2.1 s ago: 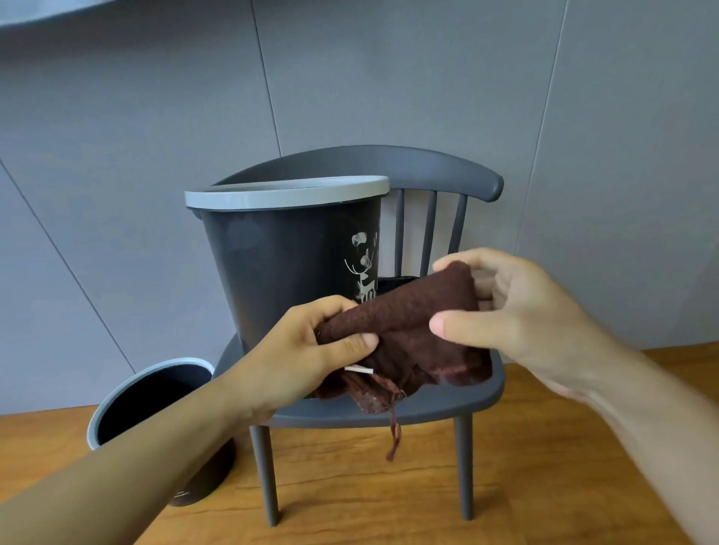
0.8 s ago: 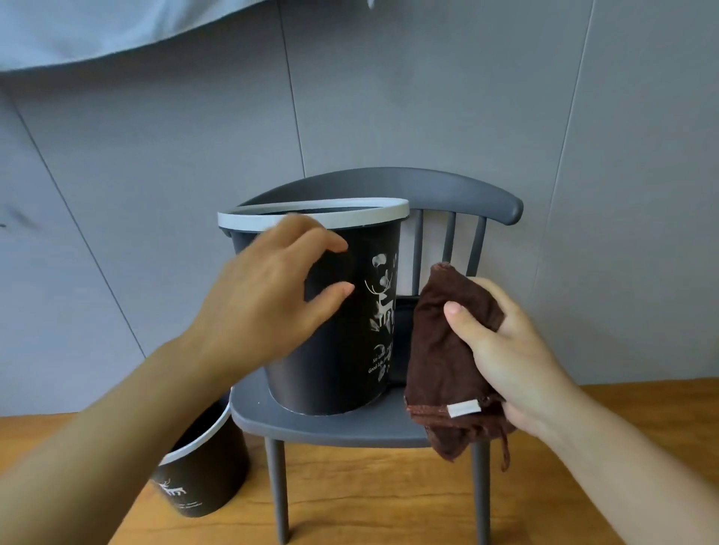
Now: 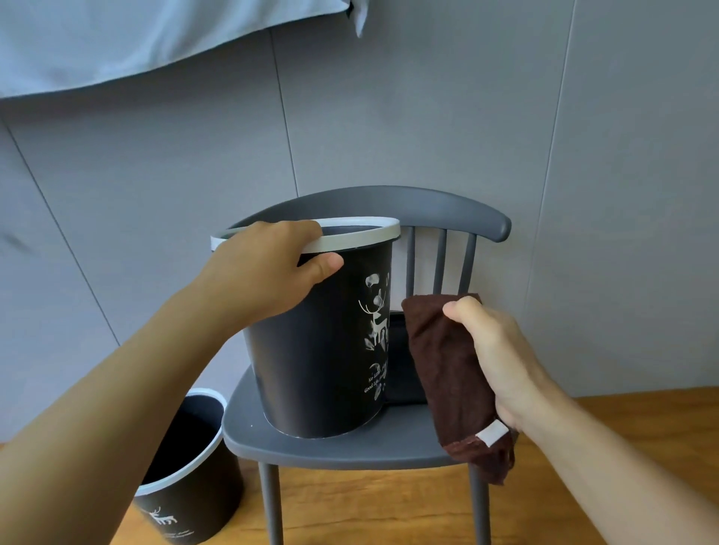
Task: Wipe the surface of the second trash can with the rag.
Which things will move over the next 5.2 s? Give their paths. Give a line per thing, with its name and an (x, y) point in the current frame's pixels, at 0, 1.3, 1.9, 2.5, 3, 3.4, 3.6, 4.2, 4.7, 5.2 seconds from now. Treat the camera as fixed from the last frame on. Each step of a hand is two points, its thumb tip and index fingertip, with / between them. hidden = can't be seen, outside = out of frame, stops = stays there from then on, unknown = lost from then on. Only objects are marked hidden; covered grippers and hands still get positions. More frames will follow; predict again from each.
dark brown rag: (455, 382) (405, 280) (388, 289) (401, 245) (399, 283) (404, 275) (400, 294) (392, 235) (391, 265) (375, 356)
black trash can with deer print: (317, 326) (328, 313) (322, 313) (315, 318) (319, 316) (318, 315) (317, 312) (317, 314) (320, 312) (322, 297)
left hand: (334, 253)/(298, 261) (324, 183)/(326, 204) (345, 190)/(315, 210) (349, 192)/(323, 211) (350, 192)/(321, 213) (345, 192)/(313, 209) (344, 191)/(314, 208) (350, 190)/(323, 208) (351, 191)/(320, 213) (337, 180)/(315, 202)
right hand: (443, 307)/(430, 323) (393, 289)/(409, 254) (381, 298)/(370, 271) (388, 253)/(376, 223) (386, 292)/(379, 261) (394, 287)/(380, 257) (390, 303)/(376, 276) (377, 241)/(362, 220) (380, 275)/(366, 249) (365, 370)/(349, 349)

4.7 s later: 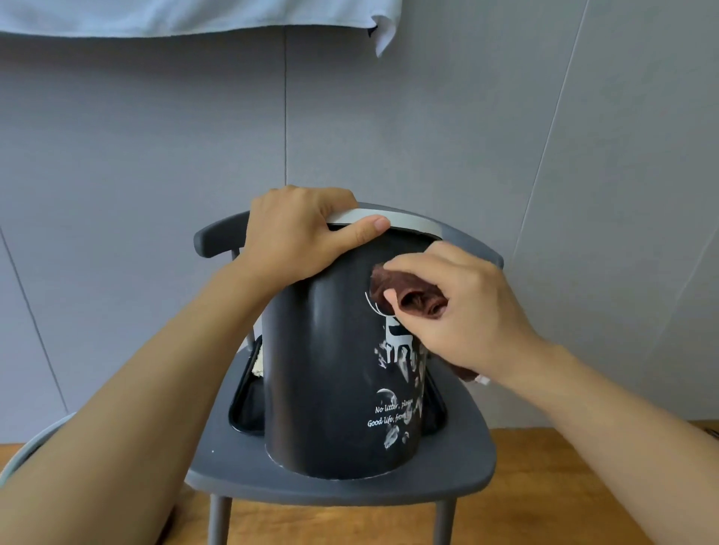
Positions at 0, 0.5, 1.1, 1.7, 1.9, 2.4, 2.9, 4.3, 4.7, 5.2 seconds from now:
dark brown rag: (411, 294) (384, 390) (395, 337) (396, 337) (370, 367) (388, 326) (391, 408) (419, 406) (407, 355) (390, 361)
black trash can with deer print: (344, 340) (335, 320) (348, 311) (344, 309) (342, 306) (342, 307) (341, 304) (339, 306) (335, 310) (336, 312)
left hand: (379, 212)/(335, 228) (359, 197)/(327, 215) (380, 195)/(351, 207) (367, 189)/(336, 208) (367, 190)/(336, 207) (372, 191)/(332, 206) (370, 192)/(335, 205) (357, 185)/(353, 183) (374, 197)/(353, 198) (377, 196)/(362, 196)
right hand: (397, 303)/(386, 274) (372, 405)/(355, 380) (379, 347)/(365, 327) (377, 324)/(368, 304) (370, 380)/(355, 360) (367, 320)/(355, 305) (375, 415)/(360, 399) (397, 405)/(387, 382) (384, 348)/(379, 325) (368, 367)/(361, 352)

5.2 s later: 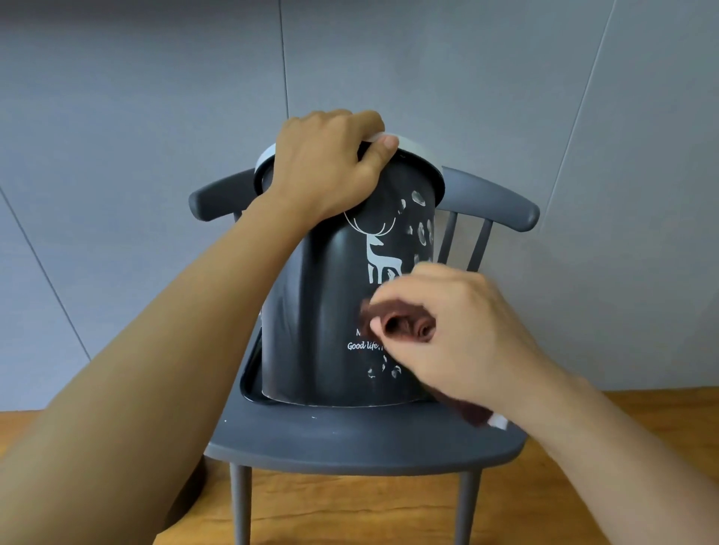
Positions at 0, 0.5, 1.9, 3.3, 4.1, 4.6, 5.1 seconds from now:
dark brown rag: (407, 325) (419, 317) (420, 365) (400, 404) (477, 361) (422, 212) (428, 226)
black trash can with deer print: (346, 273) (343, 271) (341, 268) (341, 268) (339, 279) (335, 289) (340, 292)
left hand: (387, 132)/(370, 136) (380, 131)/(363, 135) (374, 131)/(358, 132) (371, 129)/(355, 134) (366, 127)/(335, 155) (357, 123)/(338, 155) (375, 127)/(357, 157)
right hand: (381, 332)/(372, 315) (395, 313)/(389, 294) (396, 367)/(384, 347) (392, 403)/(379, 388) (465, 299)/(447, 289) (403, 206)/(404, 175) (406, 205)/(411, 185)

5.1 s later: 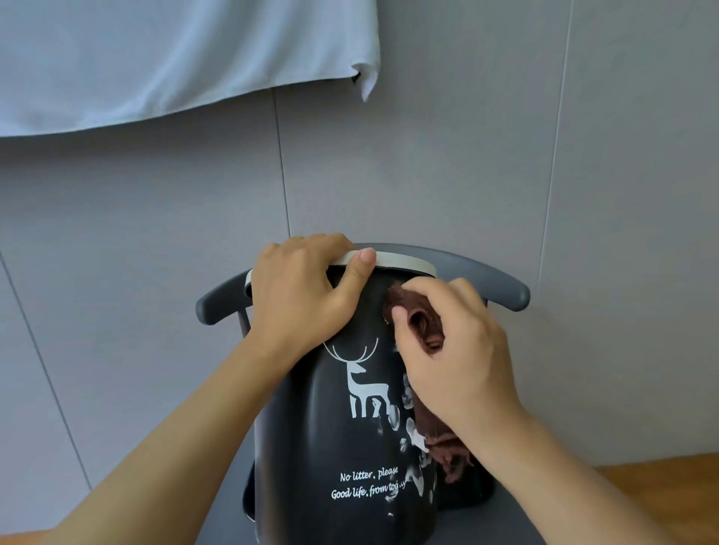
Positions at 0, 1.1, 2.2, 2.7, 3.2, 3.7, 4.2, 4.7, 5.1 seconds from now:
dark brown rag: (422, 331) (414, 362) (417, 372) (403, 335) (389, 397) (395, 393) (393, 360) (394, 425) (398, 373)
black trash can with deer print: (343, 402) (345, 405) (338, 400) (336, 401) (340, 397) (339, 398) (340, 398) (337, 386) (330, 378)
left hand: (364, 246)/(351, 268) (358, 246)/(346, 268) (350, 241)/(338, 261) (343, 242)/(334, 262) (344, 240)/(336, 261) (342, 242)/(338, 268) (342, 244)/(336, 265) (326, 253)/(319, 271) (317, 242)/(314, 260)
right hand: (399, 313)/(402, 292) (384, 352)/(383, 332) (401, 373)/(393, 323) (384, 335)/(388, 291) (401, 399)/(370, 366) (403, 393)/(367, 367) (397, 361)/(361, 324) (387, 433)/(358, 415) (399, 373)/(371, 339)

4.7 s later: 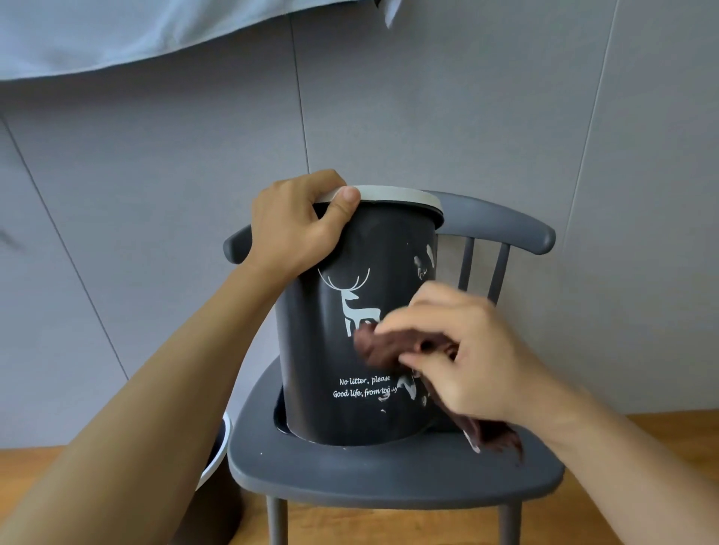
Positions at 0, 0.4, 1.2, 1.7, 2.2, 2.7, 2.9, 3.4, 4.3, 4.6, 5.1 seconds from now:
dark brown rag: (410, 347) (416, 302) (394, 309) (383, 389) (393, 432) (398, 420) (390, 393) (461, 397) (453, 355) (463, 277) (396, 269)
black trash can with deer print: (357, 316) (351, 310) (354, 300) (349, 298) (348, 299) (349, 297) (346, 297) (345, 296) (344, 318) (343, 322) (344, 324)
left hand: (347, 186)/(340, 206) (337, 176)/(335, 196) (348, 172)/(339, 192) (339, 173)/(330, 191) (333, 175)/(324, 193) (337, 174)/(328, 189) (334, 174)/(323, 192) (326, 175)/(310, 197) (344, 176)/(327, 198) (344, 173)/(319, 201) (349, 171)/(325, 202)
right hand: (404, 355)/(377, 336) (417, 303)/(391, 268) (393, 314)/(365, 290) (401, 388)/(358, 377) (418, 423)/(366, 418) (399, 424)/(370, 406) (387, 402)/(356, 374) (446, 348)/(430, 324) (442, 313)/(455, 301) (439, 276)/(456, 236) (393, 275)/(394, 235)

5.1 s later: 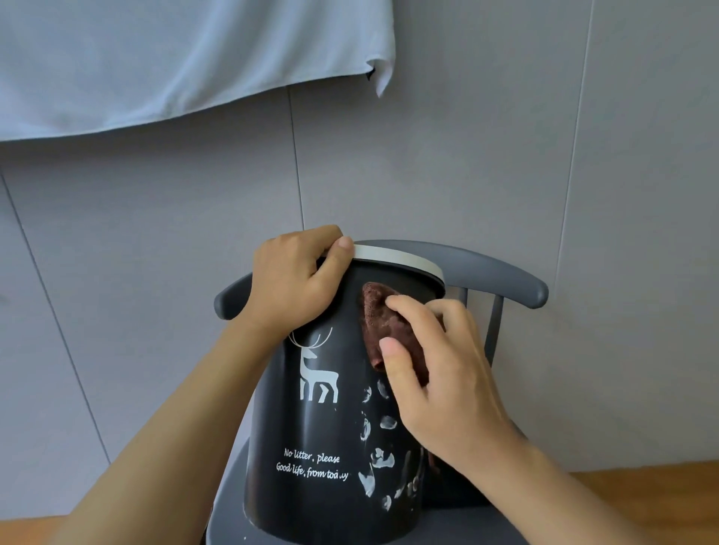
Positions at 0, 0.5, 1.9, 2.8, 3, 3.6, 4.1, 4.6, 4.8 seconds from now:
dark brown rag: (393, 335) (383, 374) (374, 396) (411, 390) (409, 477) (392, 466) (393, 390) (384, 436) (399, 409)
black trash can with deer print: (339, 393) (339, 394) (337, 388) (341, 379) (335, 373) (330, 376) (329, 369) (330, 362) (321, 359)
left hand: (344, 236)/(320, 264) (340, 237)/(314, 265) (343, 234)/(313, 263) (341, 240)/(327, 260) (329, 240)/(318, 258) (342, 244)/(301, 266) (343, 246)/(292, 264) (346, 242)/(293, 259) (331, 241)/(278, 259)
right hand: (390, 342)/(390, 299) (378, 378)/(370, 349) (365, 393)/(341, 373) (397, 384)/(397, 351) (391, 476)/(377, 447) (372, 466)/(355, 432) (380, 389)/(377, 351) (371, 438)/(361, 402) (383, 396)/(379, 367)

